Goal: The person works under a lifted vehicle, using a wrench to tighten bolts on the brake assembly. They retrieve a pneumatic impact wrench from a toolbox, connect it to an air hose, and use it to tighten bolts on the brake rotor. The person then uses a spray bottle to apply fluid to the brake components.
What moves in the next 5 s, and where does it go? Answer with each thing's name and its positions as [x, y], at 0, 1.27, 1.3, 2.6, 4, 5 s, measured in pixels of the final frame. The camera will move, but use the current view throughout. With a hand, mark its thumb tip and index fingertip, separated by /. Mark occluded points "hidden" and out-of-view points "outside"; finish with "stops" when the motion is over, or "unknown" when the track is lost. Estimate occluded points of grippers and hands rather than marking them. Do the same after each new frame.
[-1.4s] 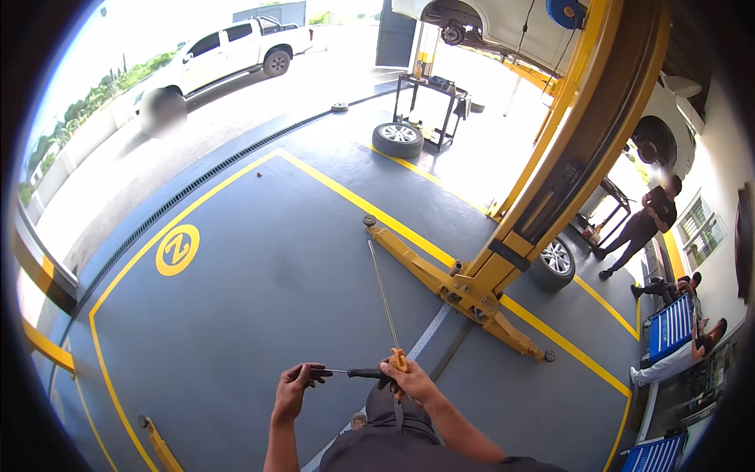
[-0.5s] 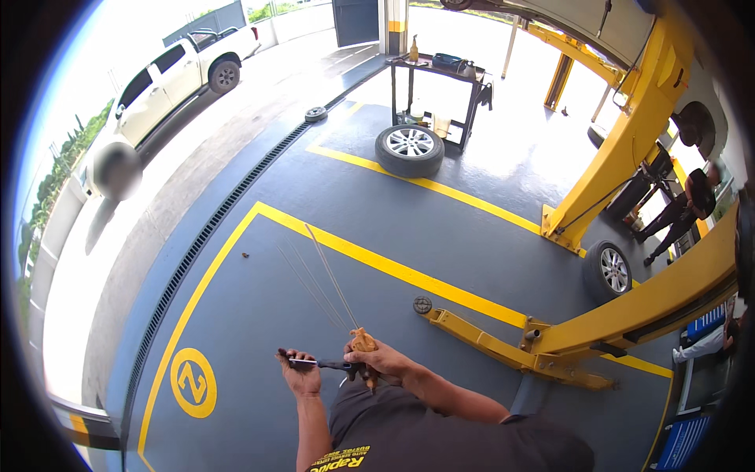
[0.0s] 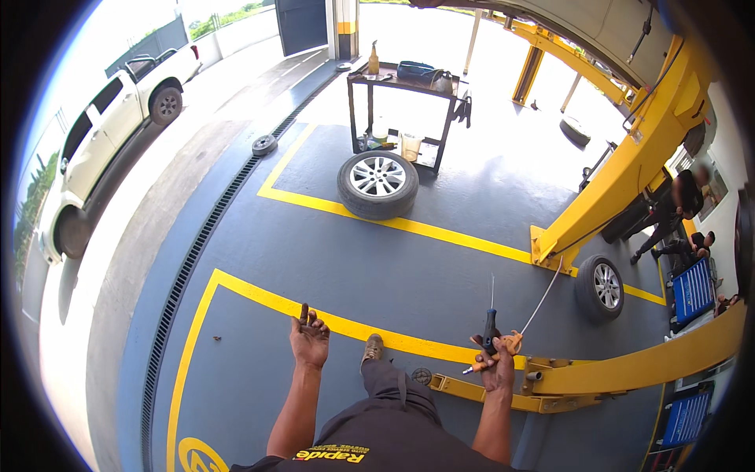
orange air blow gun with long metal nozzle: [512, 342] [461, 90] [462, 90] [571, 148] [612, 139] [608, 109]
black-handled screwdriver: [491, 321] [428, 70] [428, 70] hidden hidden hidden
blue air hose with metal coupler: hidden hidden hidden hidden [618, 58] [573, 100]
left hand: [292, 316]/[306, 306] [348, 121]/[353, 119] [350, 123]/[354, 120] [608, 40]/[617, 41] [611, 62]/[619, 61] [571, 121]/[574, 123]
right hand: [498, 336]/[494, 326] [454, 89]/[456, 91] [453, 89]/[455, 91] [574, 143]/[574, 147] [613, 138]/[613, 138] [608, 109]/[605, 105]

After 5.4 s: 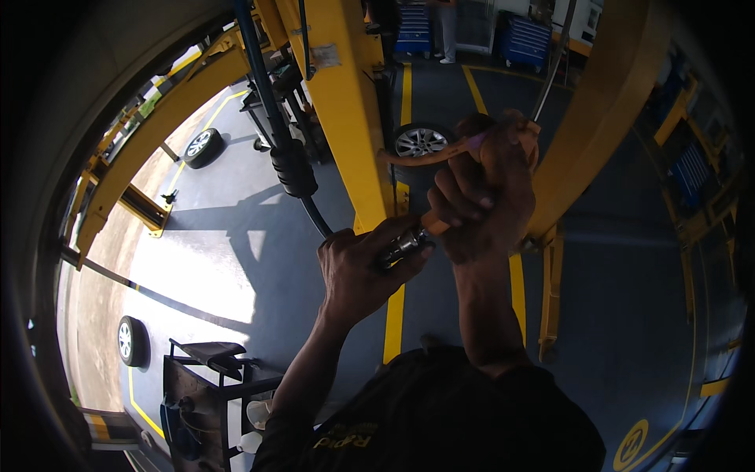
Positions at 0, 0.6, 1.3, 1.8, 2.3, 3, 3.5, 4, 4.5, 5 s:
orange air blow gun with long metal nozzle: [514, 139] [410, 76] [511, 212] [494, 242] hidden [330, 342] [425, 275] hidden [281, 275] [366, 266]
blue air hose with metal coupler: [293, 169] [328, 158] [287, 77] [348, 192] [297, 306] [319, 275] [177, 369] [200, 209] [265, 167] [225, 345]
left hand: [427, 248]/[411, 219] [404, 260]/[396, 269] unknown
right hand: [518, 133]/[461, 127] [397, 70]/[341, 122] [525, 208]/[487, 198] [490, 232]/[478, 234] unknown

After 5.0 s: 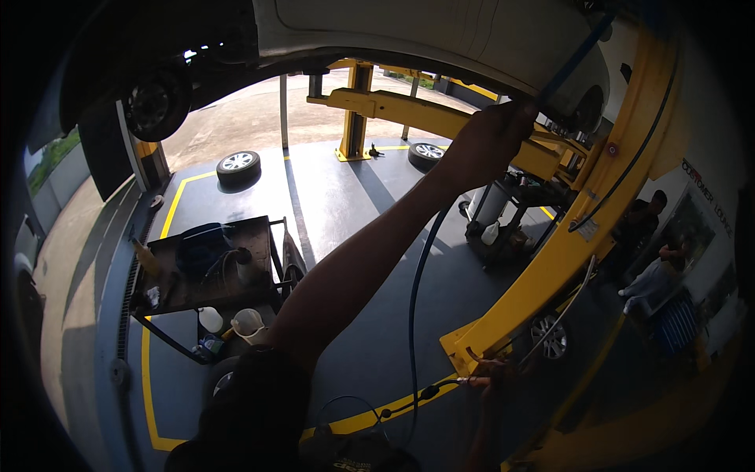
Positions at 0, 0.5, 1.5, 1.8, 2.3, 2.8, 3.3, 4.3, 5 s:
orange air blow gun with long metal nozzle: [501, 367] [592, 32] [414, 379] [449, 330] [455, 322] [388, 402] [406, 380] [496, 194] [404, 391]
blue air hose with metal coupler: [415, 307] [440, 298] [380, 409] [403, 393] [412, 390] [368, 426] [398, 390] [465, 275] [430, 367]
left hand: [538, 105]/[528, 136] [431, 310]/[435, 316] [339, 435]/[338, 432] [364, 419]/[360, 415] [379, 424]/[373, 423] [349, 455]/[338, 455] [397, 397]/[391, 386] [453, 283]/[451, 301] [380, 421]/[370, 430]
right hand: [499, 367]/[502, 362] [563, 27]/[567, 29] [410, 373]/[414, 376] [443, 325]/[449, 324] [446, 316]/[452, 316] [383, 398]/[388, 401] [400, 379]/[405, 379] [490, 194]/[493, 202] [401, 386]/[406, 390]

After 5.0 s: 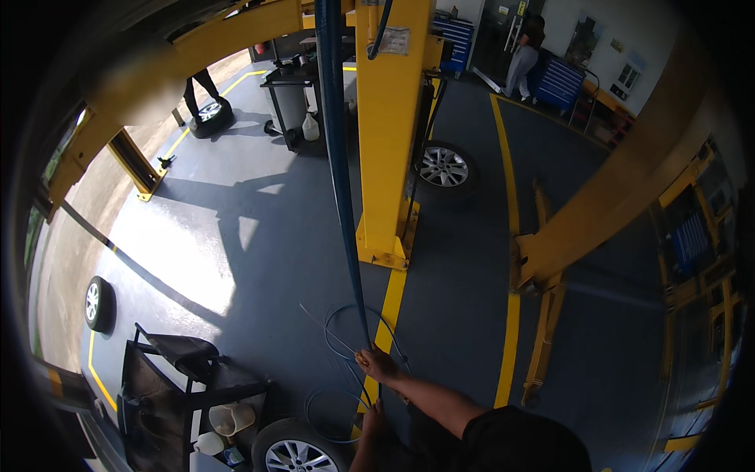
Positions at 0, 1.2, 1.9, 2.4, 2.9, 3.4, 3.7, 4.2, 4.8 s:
blue air hose with metal coupler: [360, 313] outside hidden outside hidden hidden hidden hidden hidden
right hand: [355, 358]/[364, 357] [288, 434]/[271, 408] outside unknown

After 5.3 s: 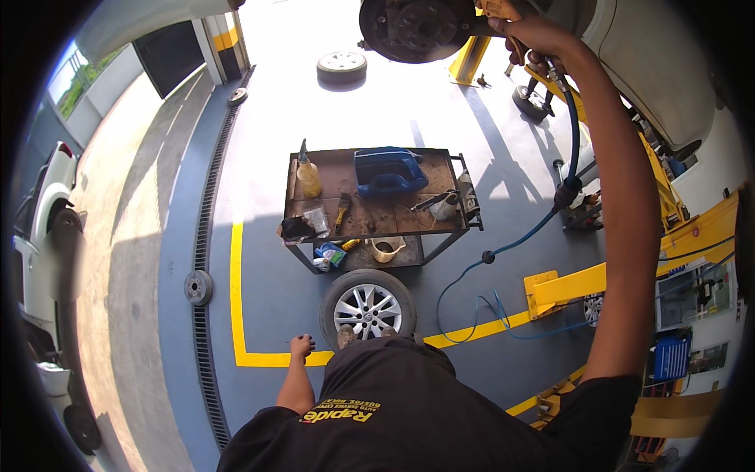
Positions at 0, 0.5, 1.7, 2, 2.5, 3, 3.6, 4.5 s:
orange air blow gun with long metal nozzle: [498, 9] [477, 4] [474, 58] [466, 65] [472, 96] [484, 120] [505, 123] [540, 65]
blue air hose with metal coupler: [525, 238] [501, 231] [477, 250] [478, 252] [466, 267] [447, 264] [464, 272] [516, 247]
left hand: [308, 332]/[312, 336] [293, 325]/[297, 330] [287, 326]/[291, 331] [286, 330]/[290, 335] [285, 327]/[289, 331] [286, 329]/[289, 333] [299, 325]/[303, 330] [306, 313]/[309, 318]
right hand: [487, 25]/[513, 51] [475, 22]/[505, 47] [468, 76]/[495, 97] [464, 79]/[489, 103] [463, 113]/[480, 135] [472, 131]/[482, 155] [492, 130]/[496, 152] [532, 77]/[544, 104]

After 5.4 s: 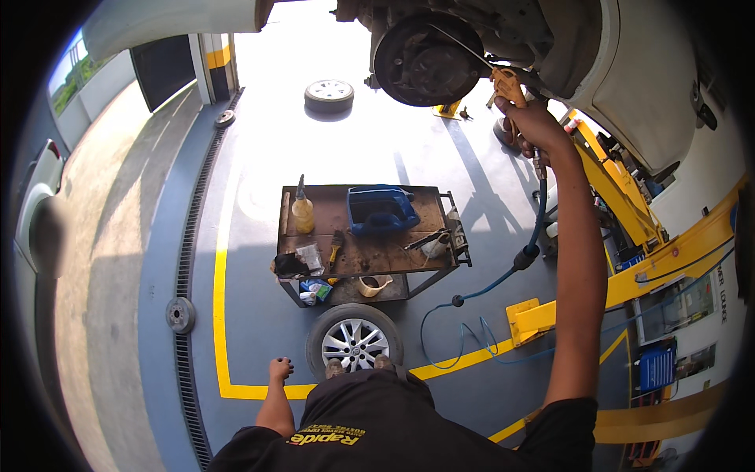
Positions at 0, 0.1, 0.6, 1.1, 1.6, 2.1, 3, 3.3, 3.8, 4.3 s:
orange air blow gun with long metal nozzle: [507, 86] [502, 80] [439, 107] [422, 173] [445, 180] [478, 183] [534, 153] [542, 136] [539, 113] [532, 128]
blue air hose with metal coupler: [490, 286] [486, 284] [454, 298] [422, 309] [430, 304] [452, 301] [502, 295] [502, 295] [493, 295] [493, 316]
left hand: [287, 356]/[290, 360] [283, 357]/[286, 361] [273, 369]/[277, 373] [271, 373]/[275, 377] [278, 361]/[280, 362] [642, 399]/[643, 340] [609, 434]/[655, 335] [604, 437]/[643, 338] outside/[629, 374] outside/[574, 402]
right hand: [499, 97]/[514, 125] [490, 97]/[503, 125] [438, 126]/[453, 144] [416, 188]/[421, 202] [443, 193]/[444, 207] [465, 193]/[466, 211] [527, 167]/[534, 185] [532, 149]/[540, 168] [529, 129]/[539, 149] [528, 142]/[540, 163]

